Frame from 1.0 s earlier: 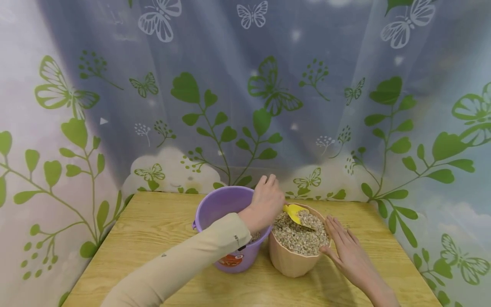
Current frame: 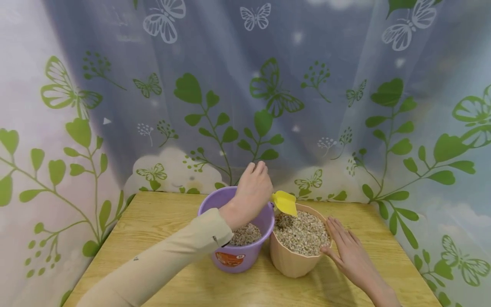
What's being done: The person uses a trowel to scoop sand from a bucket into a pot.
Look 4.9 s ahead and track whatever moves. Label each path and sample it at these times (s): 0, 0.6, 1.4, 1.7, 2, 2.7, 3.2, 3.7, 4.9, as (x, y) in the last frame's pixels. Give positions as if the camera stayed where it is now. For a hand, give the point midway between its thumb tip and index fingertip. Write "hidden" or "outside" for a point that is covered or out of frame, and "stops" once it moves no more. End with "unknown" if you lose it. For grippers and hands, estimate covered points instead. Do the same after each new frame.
yellow plastic trowel: (281, 201) (237, 200) (229, 223) (236, 226) (239, 227) (239, 222) (233, 215) (228, 216) (229, 215)
left hand: (261, 187) (218, 192) (222, 205) (230, 205) (236, 207) (225, 208) (216, 205) (209, 209) (209, 208)
right hand: (318, 229) (295, 222) (265, 217) unknown

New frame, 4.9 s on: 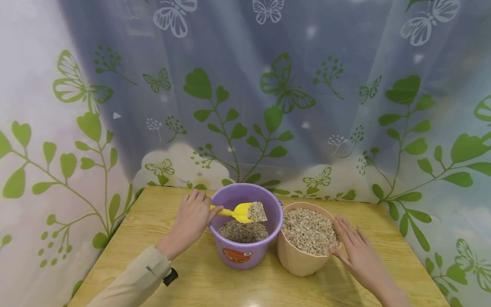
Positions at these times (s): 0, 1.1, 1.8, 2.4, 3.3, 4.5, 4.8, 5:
yellow plastic trowel: (237, 212) (299, 213) (303, 220) (291, 213) (252, 198) (231, 222) stops
left hand: (217, 205) (278, 199) (288, 203) (277, 192) (234, 187) (225, 204) stops
right hand: (326, 229) (327, 229) (327, 229) (327, 229) (319, 227) (270, 219) unknown

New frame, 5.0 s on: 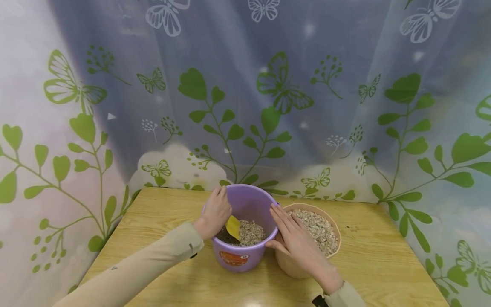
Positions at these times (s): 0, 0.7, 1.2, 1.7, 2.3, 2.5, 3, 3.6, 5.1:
yellow plastic trowel: (232, 223) (243, 226) (243, 222) (238, 220) (232, 217) (234, 214) (263, 207) (300, 219) (286, 216)
left hand: (223, 206) (232, 215) (230, 211) (222, 206) (216, 206) (217, 204) (244, 196) (282, 205) (272, 193)

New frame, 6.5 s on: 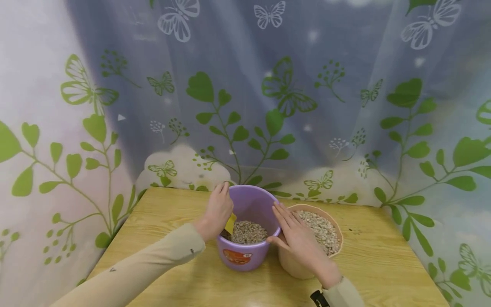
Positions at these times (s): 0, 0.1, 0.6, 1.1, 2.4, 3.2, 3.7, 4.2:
yellow plastic trowel: (230, 222) (228, 224) (233, 225) (241, 224) (245, 218) (230, 215) (228, 214) (229, 211)
left hand: (224, 202) (227, 204) (228, 206) (234, 204) (230, 209) (214, 208) stops
right hand: (270, 218) (270, 218) (270, 219) (269, 219) (270, 220) (269, 219) (302, 218) (325, 229)

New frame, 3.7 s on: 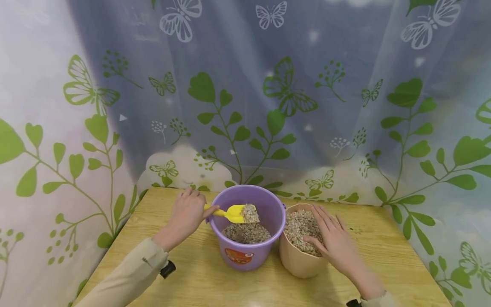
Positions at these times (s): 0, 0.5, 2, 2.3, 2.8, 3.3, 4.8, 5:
yellow plastic trowel: (230, 214) (231, 211) (302, 213) (305, 214) (300, 207) (294, 204) (249, 199) (237, 207)
left hand: (213, 207) (213, 205) (283, 202) (290, 203) (287, 197) (280, 185) (232, 190) (224, 196)
right hand: (303, 218) (327, 228) (328, 228) unknown

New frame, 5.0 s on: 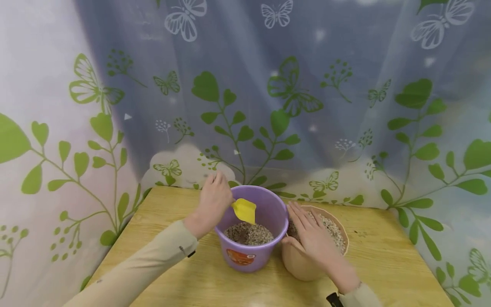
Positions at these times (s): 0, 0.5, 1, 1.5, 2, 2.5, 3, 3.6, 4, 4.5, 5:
yellow plastic trowel: (240, 207) (230, 226) (231, 229) (235, 231) (239, 232) (247, 228) (250, 222) (244, 212) (238, 215) stops
left hand: (227, 196) (230, 205) (229, 209) (229, 213) (236, 216) (239, 215) (238, 213) (229, 203) (223, 206) stops
right hand: (284, 218) (277, 219) (277, 220) (276, 220) (276, 220) (276, 220) (277, 220) (277, 220) (276, 220) (304, 220) (333, 233)

